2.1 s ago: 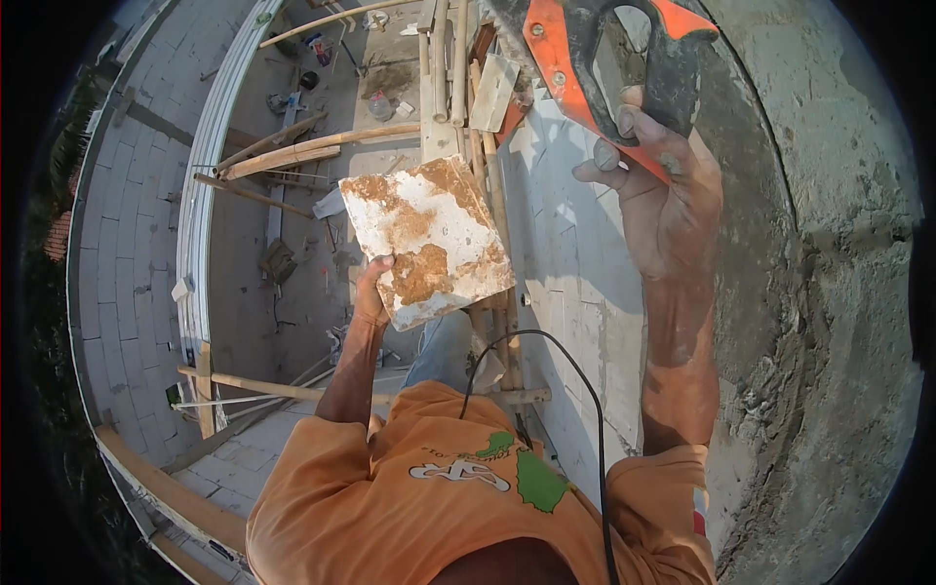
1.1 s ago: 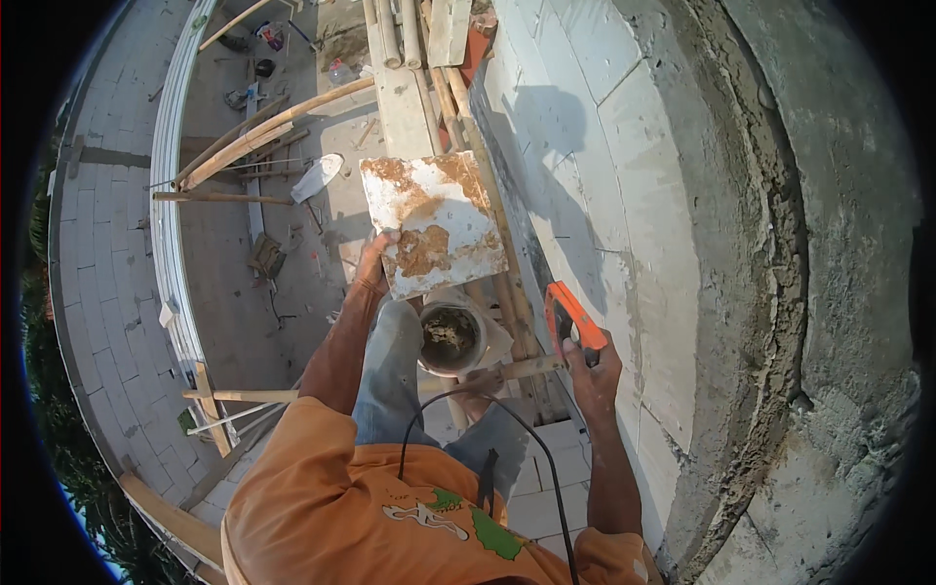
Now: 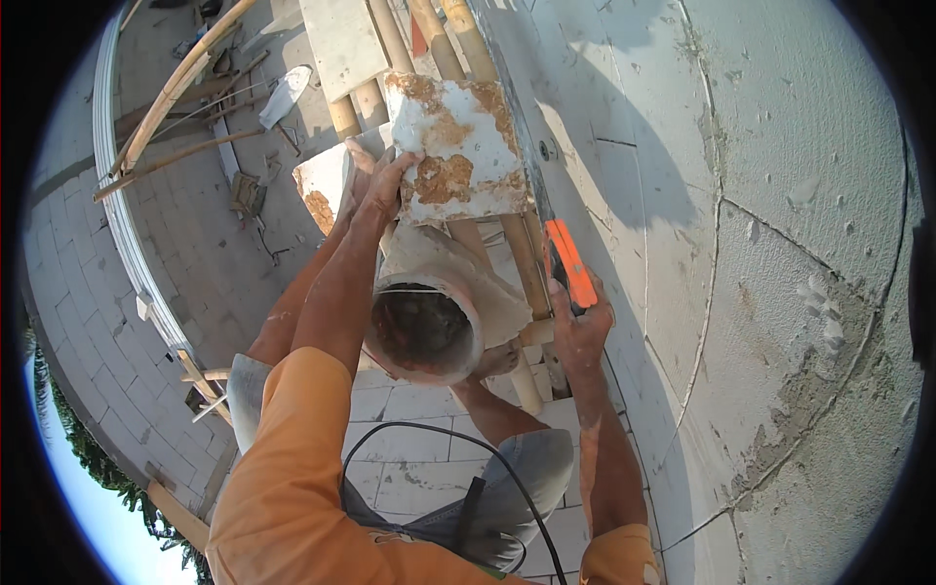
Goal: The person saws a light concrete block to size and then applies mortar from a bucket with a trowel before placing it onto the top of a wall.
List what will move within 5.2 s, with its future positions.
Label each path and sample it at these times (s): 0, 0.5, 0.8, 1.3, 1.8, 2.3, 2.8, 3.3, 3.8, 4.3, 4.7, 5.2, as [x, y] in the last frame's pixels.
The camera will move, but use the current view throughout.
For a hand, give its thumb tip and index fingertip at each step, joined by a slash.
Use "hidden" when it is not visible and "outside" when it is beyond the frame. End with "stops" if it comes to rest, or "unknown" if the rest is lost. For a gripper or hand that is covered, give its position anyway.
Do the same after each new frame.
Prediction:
white concrete block with brown stains: [456, 148] [453, 155] [456, 157] [461, 159] [454, 161] [444, 163] [419, 158] [422, 151] [440, 158] [454, 159] [444, 161] [441, 163]
hand saw with orange handle: [541, 197] [522, 200] [515, 205] [518, 210] [512, 200] [516, 224] [511, 242] [513, 243] [527, 256] [526, 228] [525, 242] [529, 246]
left hand: [415, 153]/[419, 145] [458, 92]/[440, 62] [475, 95]/[464, 79] [472, 91]/[457, 79] [461, 94]/[446, 79] [446, 88]/[432, 71] [409, 92]/[409, 68] [406, 106]/[402, 82] [427, 91]/[426, 68] [441, 98]/[436, 74] [427, 92]/[426, 72] [432, 87]/[426, 69]
right hand: [554, 285]/[577, 260] [530, 307]/[548, 283] [514, 301]/[548, 269] [514, 302]/[543, 273] [511, 285]/[539, 252] [511, 311]/[539, 282] [507, 331]/[532, 300] [513, 333]/[534, 303] [537, 362]/[559, 333] [535, 322]/[556, 296] [536, 331]/[550, 307] [537, 335]/[555, 313]

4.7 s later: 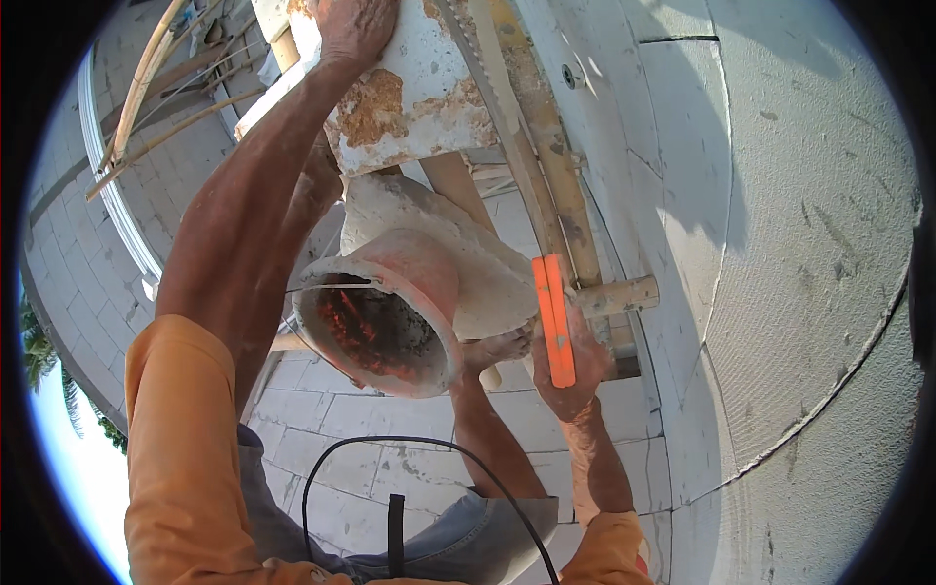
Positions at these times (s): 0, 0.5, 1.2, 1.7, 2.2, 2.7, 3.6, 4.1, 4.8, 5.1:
white concrete block with brown stains: [409, 80] [402, 82] [389, 81] [395, 85] [402, 74] [415, 61] [404, 66] [396, 66] stops
hand saw with orange handle: [529, 190] [537, 195] [525, 191] [528, 215] [524, 191] [531, 198] [502, 169] [494, 127] [511, 194] [475, 96]
right hand: [545, 330]/[567, 298] [547, 333]/[576, 305] [536, 329]/[561, 300] [551, 349]/[577, 322] [553, 358]/[579, 324] [542, 392]/[568, 343] [523, 404]/[567, 338] [501, 354]/[532, 295] [534, 391]/[570, 317] [505, 301]/[532, 225]

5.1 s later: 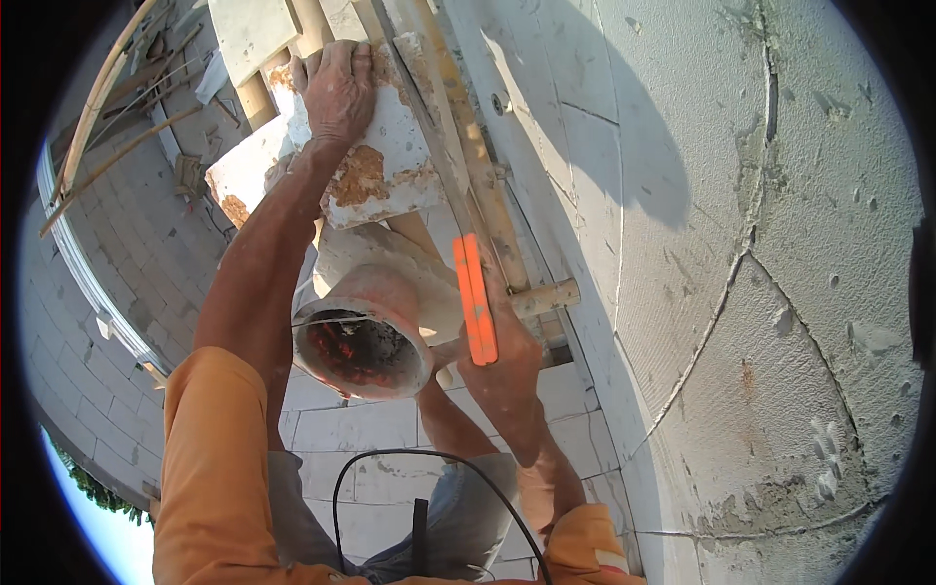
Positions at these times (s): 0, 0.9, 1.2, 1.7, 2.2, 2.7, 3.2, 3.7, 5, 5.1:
hand saw with orange handle: [450, 183] [476, 237] [450, 160] [454, 191] [484, 251] [496, 277] [491, 222] [490, 228] [487, 219] [485, 218]
right hand: [475, 325]/[490, 275] [508, 384]/[530, 343] [476, 298]/[495, 245] [492, 335]/[511, 288] [522, 389]/[531, 350] [526, 411]/[544, 372] [537, 350]/[546, 309] [533, 349]/[539, 313] [519, 334]/[531, 300] [521, 338]/[532, 304]

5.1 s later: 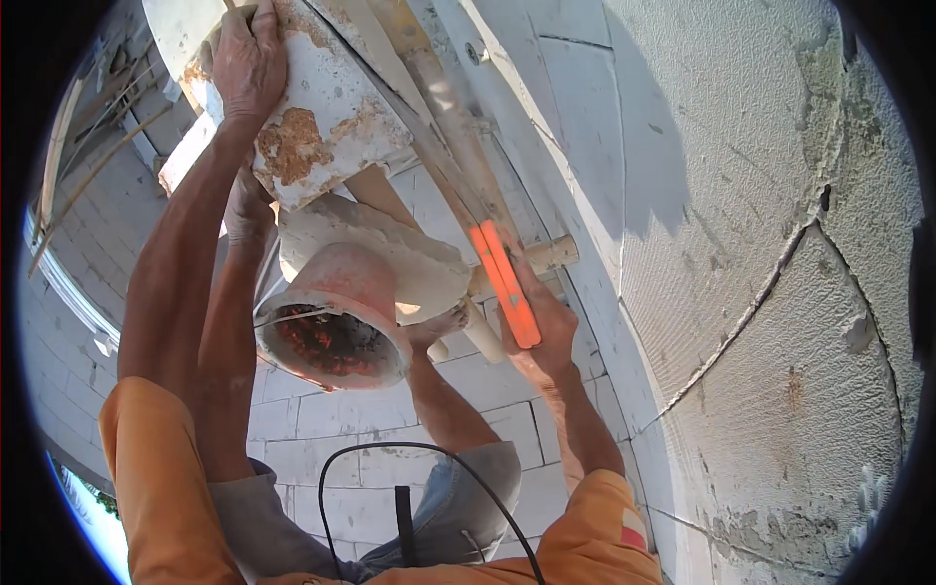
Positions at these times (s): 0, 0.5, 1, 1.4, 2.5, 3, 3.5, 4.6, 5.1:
hand saw with orange handle: [450, 175] [458, 187] [434, 173] [422, 147] [419, 137] [414, 131] [415, 147] [403, 140] [392, 154]
left hand: [278, 13]/[263, 16] [261, 15]/[249, 21] [270, 18]/[259, 25] [275, 15]/[264, 21] [269, 18]/[263, 25] [273, 16]/[262, 16] [290, 20]/[281, 26] [262, 10]/[267, 30] outside
right hand: [508, 312]/[517, 272] [521, 327]/[536, 286] [500, 342]/[516, 294] [473, 294]/[488, 232] [464, 278]/[481, 218] [469, 274]/[486, 219] [476, 304]/[492, 235] [445, 294]/[464, 234] [397, 323]/[437, 263]

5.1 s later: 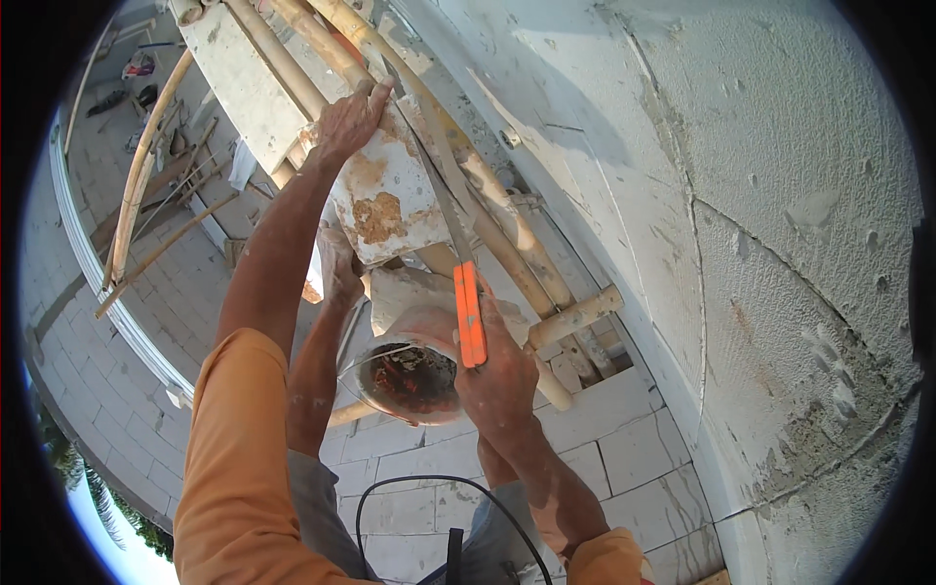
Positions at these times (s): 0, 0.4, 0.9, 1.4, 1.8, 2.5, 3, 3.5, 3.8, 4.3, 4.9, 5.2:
hand saw with orange handle: [453, 227] [455, 230] [460, 234] [468, 243] [467, 264] [466, 228] [463, 246] [459, 266] [466, 264] [464, 263] [475, 314] [471, 295]
left hand: [389, 98]/[385, 87] [403, 105]/[389, 102] [410, 121]/[388, 104] [419, 125]/[403, 106] [418, 149]/[389, 117] stops
right hand: [466, 340]/[491, 296] [469, 346]/[492, 307] [476, 342]/[497, 306] [470, 355]/[497, 318] [468, 386]/[495, 347] [468, 357]/[498, 318] [450, 356]/[478, 322] [452, 400]/[481, 354] [461, 415]/[489, 369] [477, 400]/[496, 359] [486, 445]/[504, 414] [483, 424]/[502, 396]

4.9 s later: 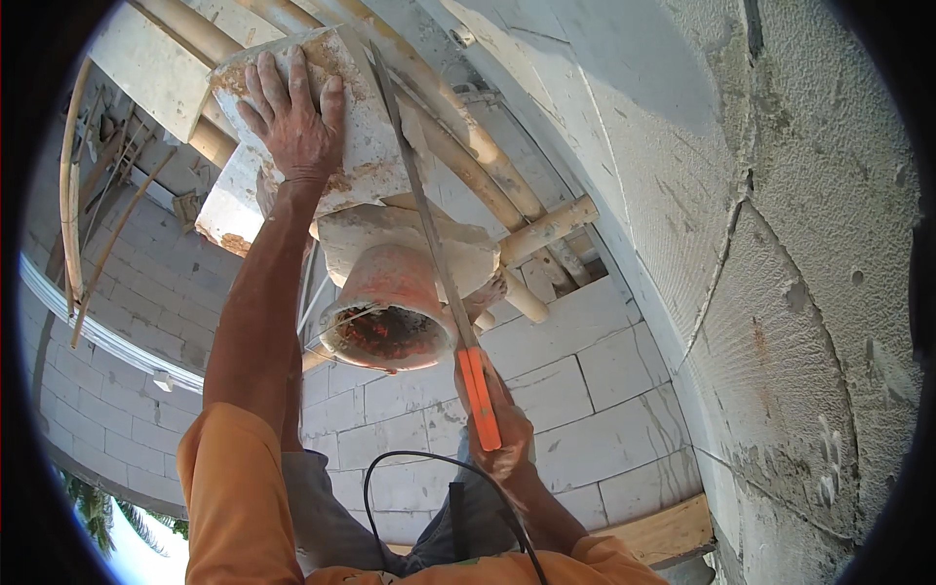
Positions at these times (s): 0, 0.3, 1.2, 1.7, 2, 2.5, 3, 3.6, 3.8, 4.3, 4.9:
hand saw with orange handle: [440, 263] [434, 244] [447, 267] [448, 263] [430, 231] [448, 264] [465, 262] [440, 190] [445, 204] [486, 226] [544, 377]
left hand: [340, 83]/[301, 49] [336, 83]/[295, 50] [336, 80]/[296, 47] [336, 82]/[297, 48] [337, 83]/[298, 49] [339, 77]/[299, 43] [339, 81]/[299, 47] [343, 79]/[302, 47] [327, 95]/[270, 62] [265, 94]/[273, 88] [246, 87]/[253, 79]
right hand: [471, 404]/[485, 371] [465, 384]/[481, 354] [470, 386]/[482, 358] [475, 380]/[483, 352] [470, 353]/[475, 318] [476, 382]/[484, 353] [486, 366]/[501, 333] [464, 305]/[477, 269] [469, 323]/[482, 287] [504, 341]/[517, 309] [521, 428]/[540, 414]

